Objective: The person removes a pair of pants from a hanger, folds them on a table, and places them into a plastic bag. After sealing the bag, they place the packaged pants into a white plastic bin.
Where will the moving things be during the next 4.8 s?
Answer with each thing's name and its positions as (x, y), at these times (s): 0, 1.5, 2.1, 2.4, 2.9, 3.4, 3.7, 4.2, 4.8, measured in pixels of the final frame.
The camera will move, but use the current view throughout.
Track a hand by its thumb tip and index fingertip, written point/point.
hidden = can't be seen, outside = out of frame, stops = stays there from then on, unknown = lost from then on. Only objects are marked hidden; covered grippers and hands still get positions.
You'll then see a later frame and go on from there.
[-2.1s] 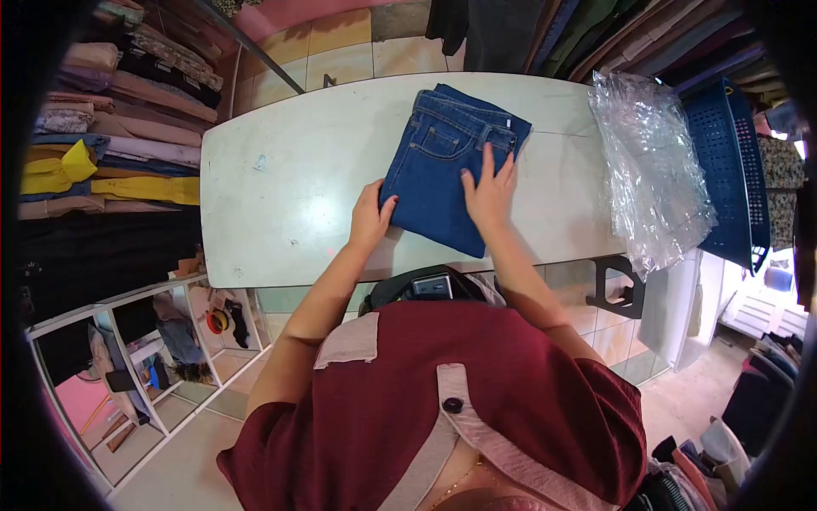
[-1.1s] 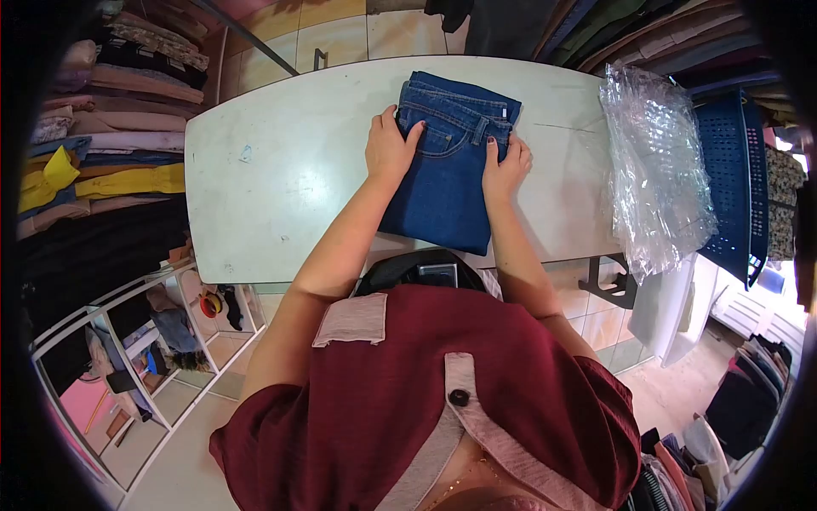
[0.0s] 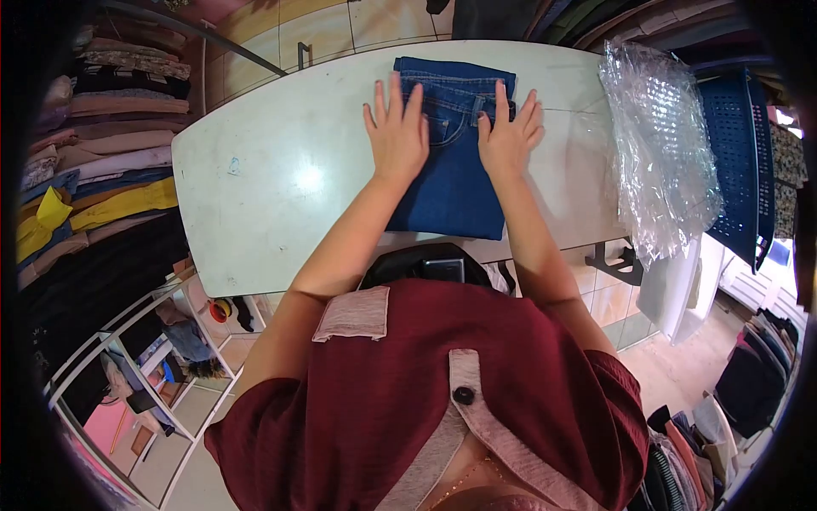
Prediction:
folded blue jeans: (451, 148) (451, 152) (480, 150) (480, 150) (480, 150) (480, 150) (480, 150) (517, 130) (536, 125)
clear plastic bag: hidden hidden (659, 148) (644, 169) (568, 175) (297, 170) (285, 198) (305, 171) (350, 196)
left hand: (422, 117)/(419, 89) (417, 192)/(403, 160) (463, 196)/(438, 173) (463, 185)/(443, 159) (518, 152)/(489, 110) (293, 264)/(290, 256) (280, 284)/(267, 276) (344, 235)/(328, 207) (272, 270)/(247, 265)
right hand: (481, 114)/(494, 85) (509, 179)/(505, 166) (653, 137)/(650, 139) (616, 208)/(604, 204) (552, 233)/(537, 241) (389, 173)/(378, 176) (373, 178)/(365, 180) (488, 172)/(474, 150) (408, 192)/(410, 162)

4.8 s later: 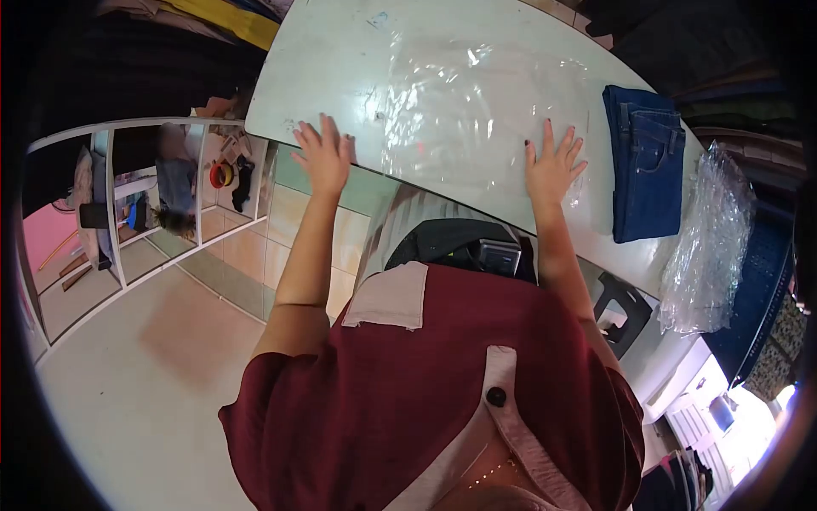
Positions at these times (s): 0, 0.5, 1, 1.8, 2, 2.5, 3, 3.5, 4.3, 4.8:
clear plastic bag: (483, 112) (500, 101) (502, 103) (507, 135) (493, 125) (502, 110) (501, 96) (493, 99) (492, 97) (478, 91)
left hand: (345, 136)/(322, 115) (382, 172)/(385, 140) (386, 164)/(392, 138) (461, 136)/(450, 95) (451, 118)/(440, 77) (434, 60)/(421, 32) (455, 51)/(456, 26) (434, 47)/(430, 26) (448, 109)/(431, 74) (405, 96)/(394, 64)
right hand: (529, 144)/(548, 121) (542, 138)/(565, 120) (544, 139)/(566, 120) (511, 143)/(520, 120) (517, 134)/(523, 110) (513, 93)/(521, 66) (487, 65)/(493, 40) (529, 67)/(543, 44) (483, 114)/(494, 78) (536, 154)/(558, 127)

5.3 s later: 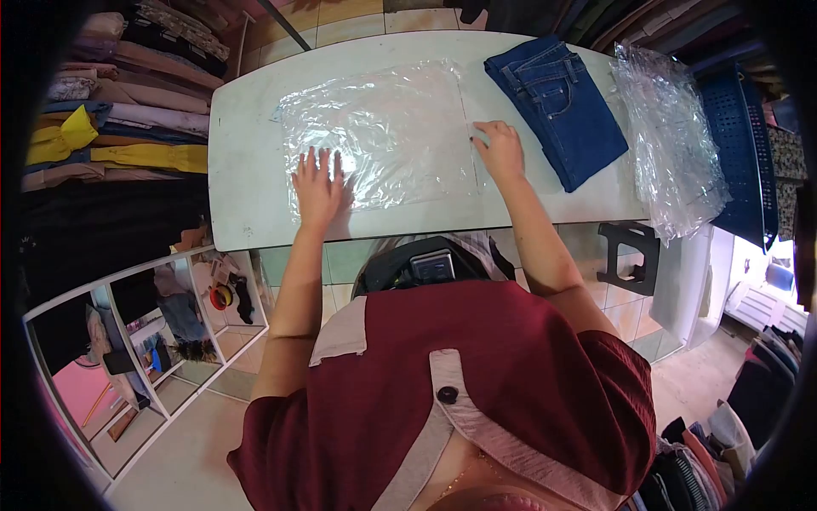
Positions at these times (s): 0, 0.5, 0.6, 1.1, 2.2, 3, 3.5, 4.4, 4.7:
clear plastic bag: (378, 135) (337, 130) (338, 129) (340, 129) (363, 131) (345, 8) (375, 109) (382, 126) (385, 125)
left hand: (338, 175)/(330, 152) (391, 155)/(390, 139) (397, 156)/(392, 148) (394, 157)/(391, 156) (325, 108)/(325, 97) (214, 65)/(211, 57) (289, 183)/(291, 176) (296, 168)/(270, 158) (316, 111)/(297, 91)
right hand: (477, 141)/(478, 128) (446, 163)/(433, 142) (435, 164)/(420, 143) (431, 167)/(421, 150) (462, 112)/(462, 103) outside (488, 156)/(487, 151) (424, 149)/(424, 117) (426, 150)/(426, 117)

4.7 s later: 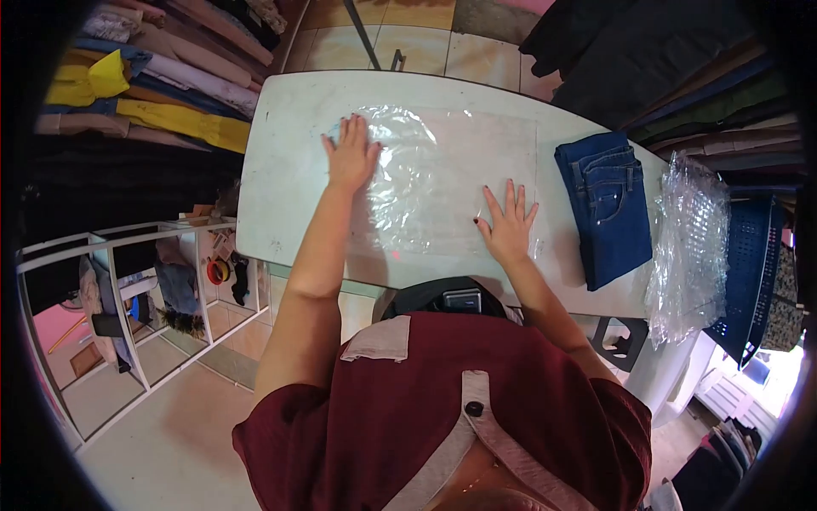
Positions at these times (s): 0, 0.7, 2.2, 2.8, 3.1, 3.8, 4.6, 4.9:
folded blue jeans: (606, 207) (610, 207) (590, 210) (597, 201) (593, 200) (586, 208) (536, 245) (529, 232)
clear plastic bag: (444, 180) (416, 179) (423, 185) (423, 185) (423, 185) (414, 175) (423, 176) (432, 181)
left hand: (378, 143)/(364, 115) (365, 197)/(369, 174) (583, 220)/(552, 212) (594, 251)/(588, 224) (585, 252)/(590, 237) (455, 230)/(460, 207) (436, 239)/(464, 201) (446, 253)/(481, 216)
right hand: (477, 219)/(487, 188) (582, 167)/(604, 159) (613, 240)/(618, 228) (592, 226)/(604, 209) (590, 239)/(603, 207) (597, 256)/(606, 225) (604, 298)/(595, 274) (584, 281)/(573, 253)

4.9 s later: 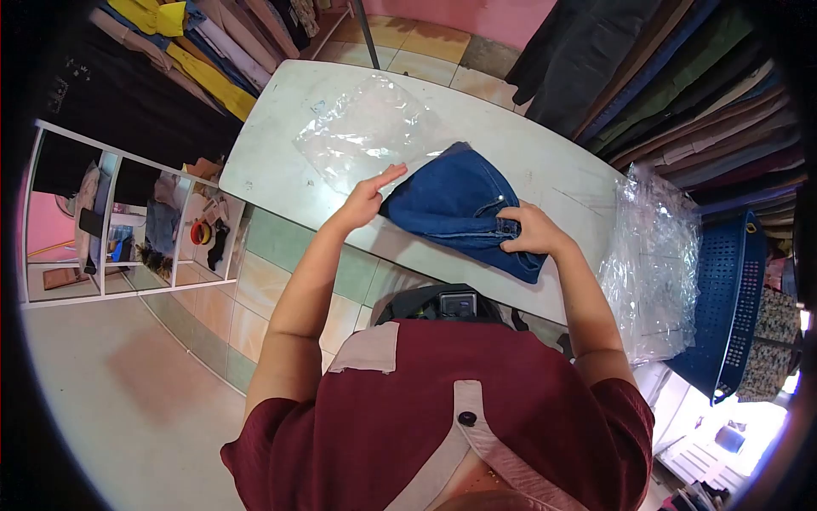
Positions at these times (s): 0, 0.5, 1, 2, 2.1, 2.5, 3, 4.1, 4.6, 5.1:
folded blue jeans: (462, 208) (451, 196) (454, 192) (430, 179) (422, 179) (402, 183) (377, 153) (387, 153) (391, 160) (388, 142)
clear plastic bag: (373, 138) (407, 142) (425, 138) (405, 142) (398, 140) (386, 151) (375, 146) (390, 154) (395, 162) (392, 148)
left hand: (374, 200)/(407, 170) (416, 201)/(455, 181) (410, 204)/(372, 190) (396, 214)/(403, 196) (396, 218)/(401, 201) (387, 219)/(390, 210) (387, 222)/(387, 212) (388, 227)/(398, 212) (357, 237)/(353, 231) (352, 232)/(354, 230)
right hand: (505, 249)/(497, 222) (478, 238)/(479, 209) (467, 225)/(474, 197) (443, 203)/(451, 176) (433, 201)/(442, 175) (429, 252)/(418, 210) (411, 206)/(390, 170) (467, 200)/(468, 198) (405, 246)/(396, 231) (388, 225)/(390, 197)

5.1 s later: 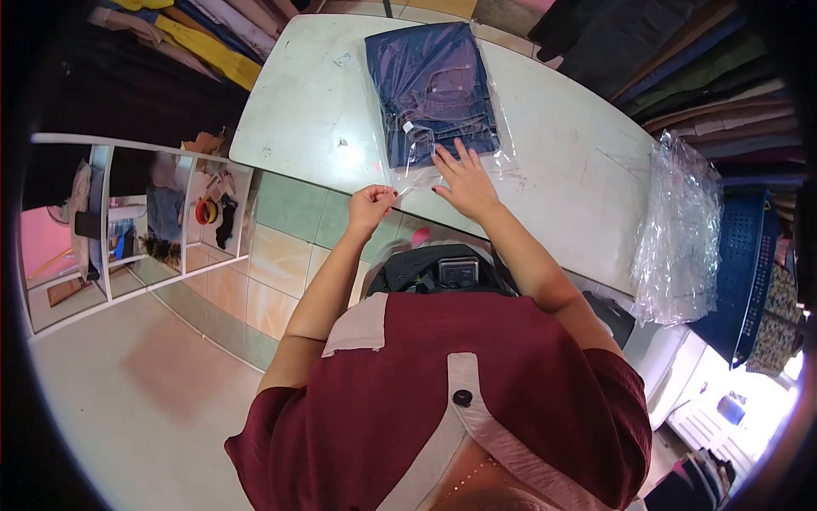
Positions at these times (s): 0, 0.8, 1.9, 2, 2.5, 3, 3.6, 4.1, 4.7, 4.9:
folded blue jeans: (431, 96) (442, 102) (440, 96) (439, 97) (444, 102) stops
clear plastic bag: (435, 102) (446, 112) (439, 101) (438, 102) (445, 112) (445, 115) (445, 117) (446, 115) stops
left hand: (393, 194)/(394, 192) (390, 178)/(408, 153) (432, 129)/(426, 98) (431, 130)/(428, 105) (423, 162)/(431, 146) (419, 197)/(429, 183) (421, 218)/(430, 183) (424, 213)/(432, 182) (419, 166)/(427, 161) (419, 165)/(427, 160)
right hand: (436, 185)/(437, 155) (522, 192)/(521, 178) (459, 113)/(466, 86) (460, 114)/(466, 85) (465, 117)/(471, 91) (495, 216)/(490, 193) (510, 215)/(499, 202) (514, 190)/(512, 184) (476, 206)/(464, 190) (464, 195)/(449, 175)

